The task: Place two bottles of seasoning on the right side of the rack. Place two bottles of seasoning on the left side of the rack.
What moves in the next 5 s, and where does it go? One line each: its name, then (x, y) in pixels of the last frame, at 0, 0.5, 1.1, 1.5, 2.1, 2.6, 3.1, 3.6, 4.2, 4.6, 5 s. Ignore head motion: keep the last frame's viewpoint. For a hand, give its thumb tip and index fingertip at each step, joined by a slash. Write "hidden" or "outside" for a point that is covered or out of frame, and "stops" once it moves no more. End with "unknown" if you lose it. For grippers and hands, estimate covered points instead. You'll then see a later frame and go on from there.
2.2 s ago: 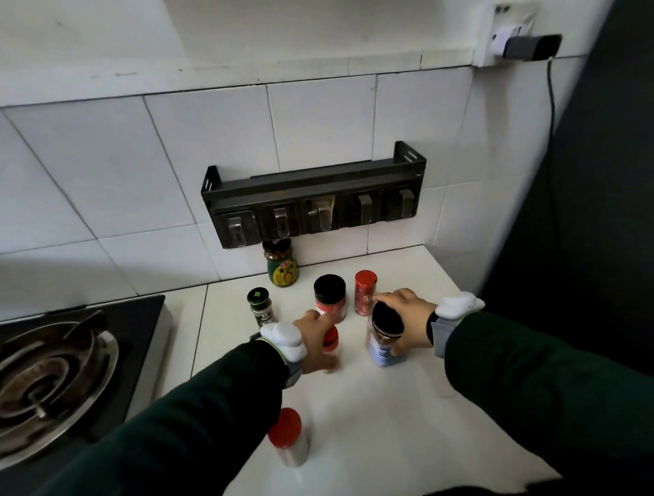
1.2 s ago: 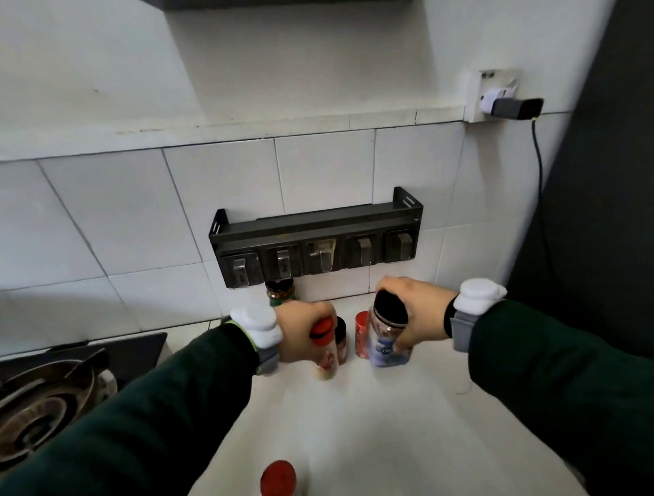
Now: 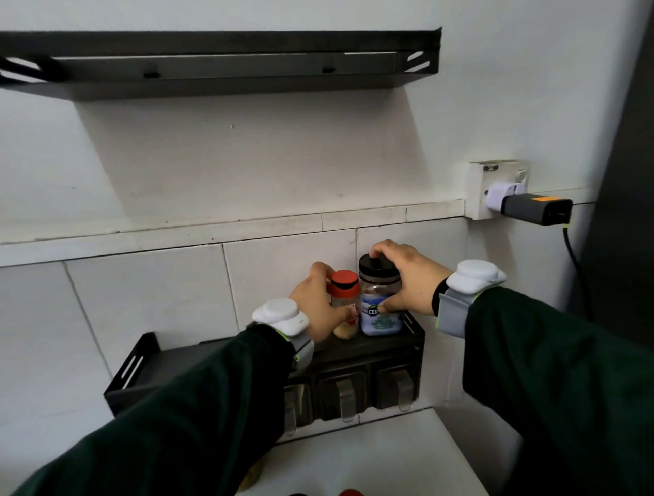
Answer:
slim spice bottle with black and green cap: outside outside outside outside outside outside outside outside outside outside (192, 320)
soybean paste jar with green and yellow label: (251, 475) (251, 475) (251, 475) (251, 475) (251, 475) (221, 472) outside outside outside outside (279, 312)
left hand: (351, 306)/(333, 275) (352, 312)/(331, 286) (243, 425)/(242, 407) outside outside outside outside outside outside outside (221, 332)/(205, 294)
right hand: (378, 310)/(372, 255) (390, 306)/(371, 253) (352, 390)/(341, 336) outside/(273, 489) outside/(221, 429) (222, 480)/(221, 431) outside outside outside outside/(203, 467) (266, 330)/(273, 247)

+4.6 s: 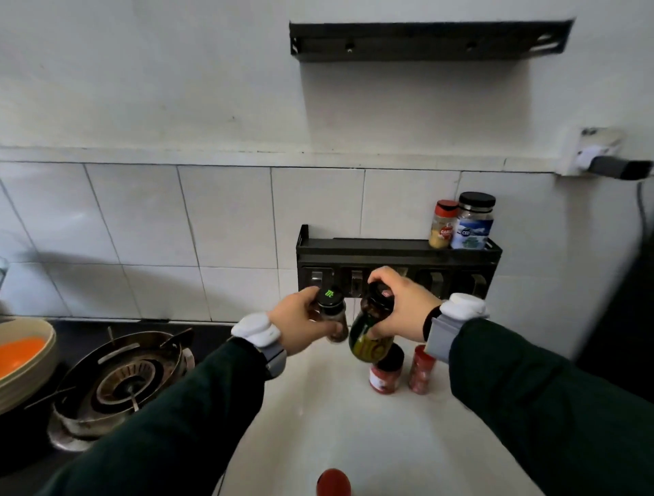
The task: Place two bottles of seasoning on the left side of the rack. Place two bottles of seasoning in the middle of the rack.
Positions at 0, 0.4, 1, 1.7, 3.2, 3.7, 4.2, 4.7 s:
slim spice bottle with black and green cap: (332, 313) (372, 203) (386, 222) stops
soybean paste jar with green and yellow label: (372, 325) (420, 208) (416, 220) (416, 220) (418, 214) stops
wide red-label jar with black lid: (386, 370) (386, 370) (386, 370) (386, 370) (391, 367) (369, 404) (339, 290) (343, 206)
slim red seasoning shaker: (421, 369) (421, 369) (421, 369) (421, 369) (417, 371) (409, 403) (396, 286) (378, 212)
left hand: (341, 326)/(335, 300) (382, 215)/(370, 194) (392, 229)/(383, 216) (391, 233)/(379, 219) (401, 382)/(391, 345) (379, 423)/(373, 384) (348, 299)/(334, 250) (354, 226)/(333, 187)
right hand: (369, 329)/(370, 279) (413, 215)/(424, 167) (409, 225)/(414, 189) (414, 232)/(419, 183) (413, 379)/(414, 354) (408, 403)/(415, 392) (390, 293)/(397, 263) (375, 225)/(383, 191)

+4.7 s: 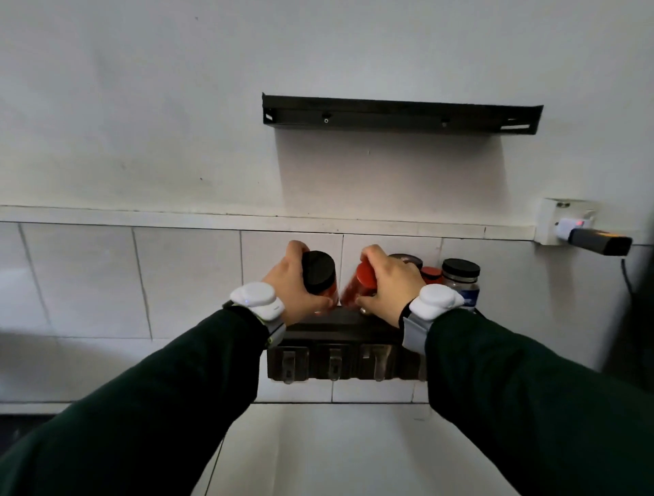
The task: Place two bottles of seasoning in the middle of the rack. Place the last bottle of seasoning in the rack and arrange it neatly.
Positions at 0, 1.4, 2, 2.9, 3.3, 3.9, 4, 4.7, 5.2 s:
slim red seasoning shaker: outside outside outside (326, 391) (310, 277) (289, 288) (290, 288) (290, 281) (290, 281)
left hand: (332, 301)/(309, 256) (290, 358)/(304, 314) (283, 370)/(302, 316) (279, 324)/(294, 321) (271, 319)/(284, 317) (272, 322)/(288, 316) (272, 321)/(289, 317) (272, 323)/(287, 319) (273, 337)/(274, 334)
right hand: (356, 300)/(364, 261) (328, 419)/(321, 398) outside (328, 388)/(321, 360) (314, 270)/(317, 252) (289, 280)/(288, 261) (291, 278)/(288, 261) (356, 309)/(356, 294) (435, 360)/(423, 317)

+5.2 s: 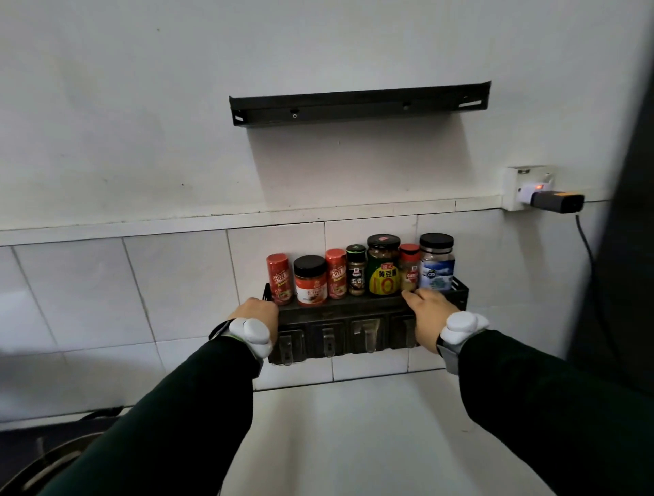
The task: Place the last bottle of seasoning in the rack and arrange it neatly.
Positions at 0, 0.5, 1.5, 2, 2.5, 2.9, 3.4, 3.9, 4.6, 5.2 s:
blue-label jar with black lid: (436, 263) (436, 263) (437, 261) (438, 261) (406, 264) stops
garlic powder bottle with red cap: (409, 268) (409, 268) (409, 268) (409, 268) (379, 285) (373, 272) stops
soybean paste jar with green and yellow label: (383, 265) (383, 265) (388, 265) (388, 269) (376, 247) (418, 240) (439, 258) (434, 263) stops
left hand: (267, 324)/(269, 322) (270, 331)/(274, 314) (395, 256)/(381, 230) (406, 252)/(382, 223) (395, 222)/(375, 191) (439, 214)/(418, 185) (454, 239)/(435, 216) (442, 254)/(428, 232) (356, 315)/(354, 283) (320, 325)/(317, 296)
right hand: (418, 327)/(405, 290) (423, 329)/(404, 287) (435, 269)/(452, 235) (435, 273)/(443, 232) (406, 273)/(409, 235) (449, 274)/(442, 243) (451, 278)/(449, 256) (439, 281)/(444, 260) (413, 295)/(407, 284) (402, 304)/(390, 291)

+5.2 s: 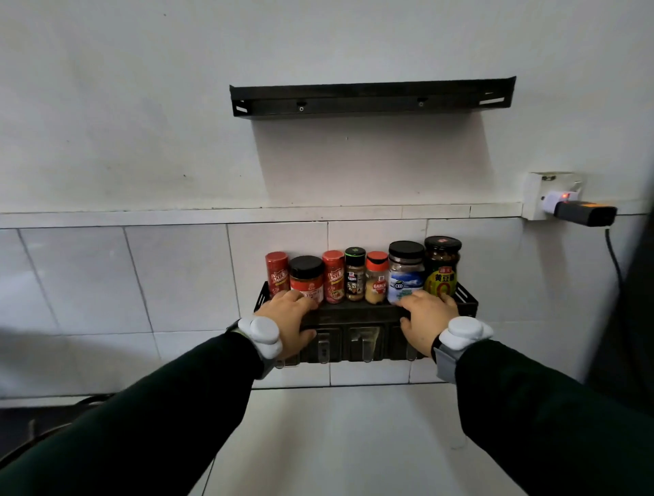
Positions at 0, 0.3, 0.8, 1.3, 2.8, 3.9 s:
garlic powder bottle with red cap: (376, 277) (376, 277) (372, 273) (350, 274) hidden (341, 274)
slim spice bottle with black and green cap: (355, 274) (355, 274) (355, 274) (328, 275) (320, 267) (320, 267)
wide red-label jar with black lid: (306, 279) (313, 280) (312, 281) (287, 275) (375, 277) (363, 272)
slim red seasoning shaker: (333, 276) (333, 276) (333, 276) (309, 278) (297, 281) (297, 281)
left hand: (315, 330)/(315, 299) (320, 285)/(307, 254) (318, 294)/(311, 253) (298, 287)/(292, 240) (372, 292)/(370, 251) (291, 299)/(289, 284)
right hand: (404, 314)/(393, 299) (388, 290)/(388, 274) (368, 287)/(388, 260) (353, 292)/(365, 269) (408, 296)/(408, 300) (368, 306)/(359, 300)

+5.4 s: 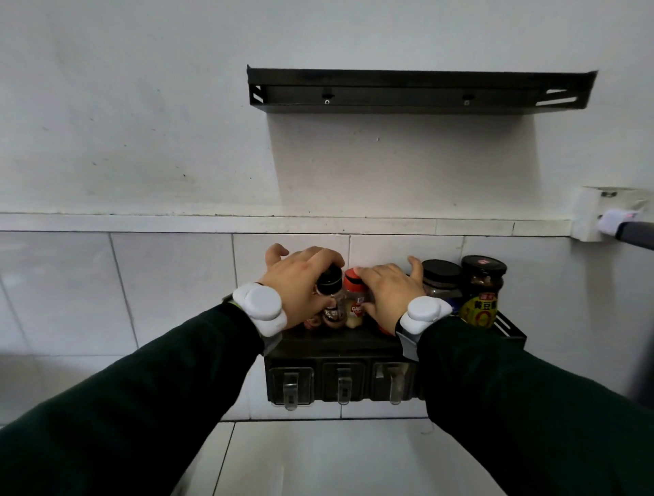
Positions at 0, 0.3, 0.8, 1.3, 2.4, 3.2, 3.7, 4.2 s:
garlic powder bottle with red cap: (355, 298) (345, 297) hidden hidden hidden hidden (339, 300) (339, 300)
slim spice bottle with black and green cap: (332, 297) (321, 295) (371, 302) (370, 295) hidden (366, 292) stops
slim red seasoning shaker: (313, 320) hidden hidden hidden (310, 299) stops
left hand: (335, 293)/(340, 259) (330, 292)/(334, 256) (376, 297)/(375, 263) (361, 299)/(363, 254) (291, 309)/(282, 268) (286, 314)/(269, 263) (323, 355)/(313, 318) (323, 394)/(319, 327)
right hand: (363, 299)/(354, 264) (363, 302)/(353, 258) (404, 313)/(391, 271) (397, 315)/(391, 270) (323, 309)/(319, 261) (318, 315)/(319, 263) (383, 349)/(386, 314) (409, 379)/(396, 326)

